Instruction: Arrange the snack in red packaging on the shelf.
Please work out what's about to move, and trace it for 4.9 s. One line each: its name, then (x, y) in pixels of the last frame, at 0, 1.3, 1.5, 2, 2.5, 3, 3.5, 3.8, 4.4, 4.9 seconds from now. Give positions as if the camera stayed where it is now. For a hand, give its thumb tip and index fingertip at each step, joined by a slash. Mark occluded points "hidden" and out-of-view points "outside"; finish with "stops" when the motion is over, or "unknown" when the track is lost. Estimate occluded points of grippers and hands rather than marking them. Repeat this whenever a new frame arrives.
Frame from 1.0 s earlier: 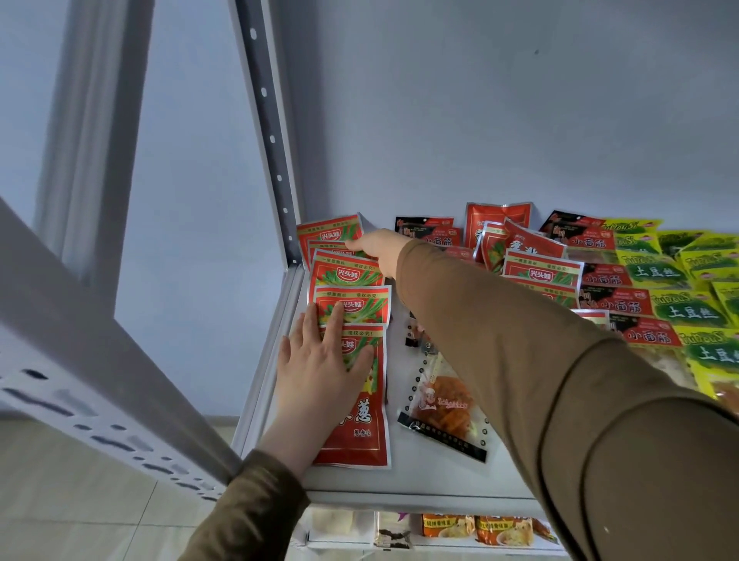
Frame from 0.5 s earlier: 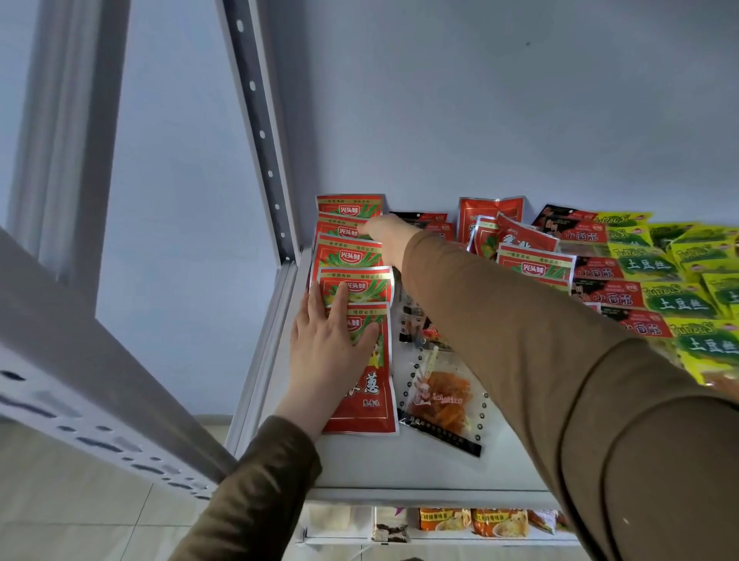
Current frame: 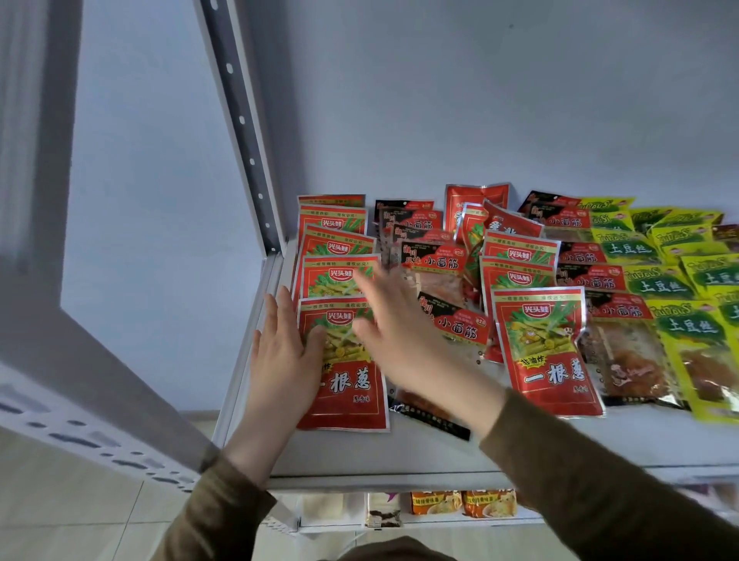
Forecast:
red and green snack packet: (342, 364) (343, 347) stops
clear snack packet with black and red top: (445, 347) (435, 341) (448, 347) (446, 348) (445, 350) (457, 355) (461, 350) stops
red and green snack packet: (546, 350) (546, 350) (546, 350) (546, 350) (546, 350) (546, 350) (546, 350) (549, 375) (577, 384) (542, 365)
red and green snack packet: (518, 276) (518, 276) (518, 276) (518, 276) (518, 276) (518, 276) (518, 279) (508, 294) (504, 291) (503, 287)
red and green snack packet: (521, 251) (521, 251) (521, 251) (521, 251) (521, 251) (521, 251) (521, 251) (510, 264) stops
left hand: (320, 318)/(279, 283) (417, 356)/(410, 303) (451, 360)/(444, 300) (452, 360)/(440, 306) (456, 359)/(435, 298) (454, 320)/(448, 279) (473, 244)/(477, 228) (470, 259)/(479, 249) (615, 391)/(585, 334) (564, 420)/(586, 362)
right hand: (356, 316)/(356, 264) (431, 385)/(437, 317) (457, 318)/(476, 282) (442, 295)/(459, 267) (444, 318)/(450, 282) (487, 338)/(489, 297) (550, 247)/(554, 230) (546, 246)/(537, 250) (547, 252)/(545, 243) (544, 254)/(541, 248)

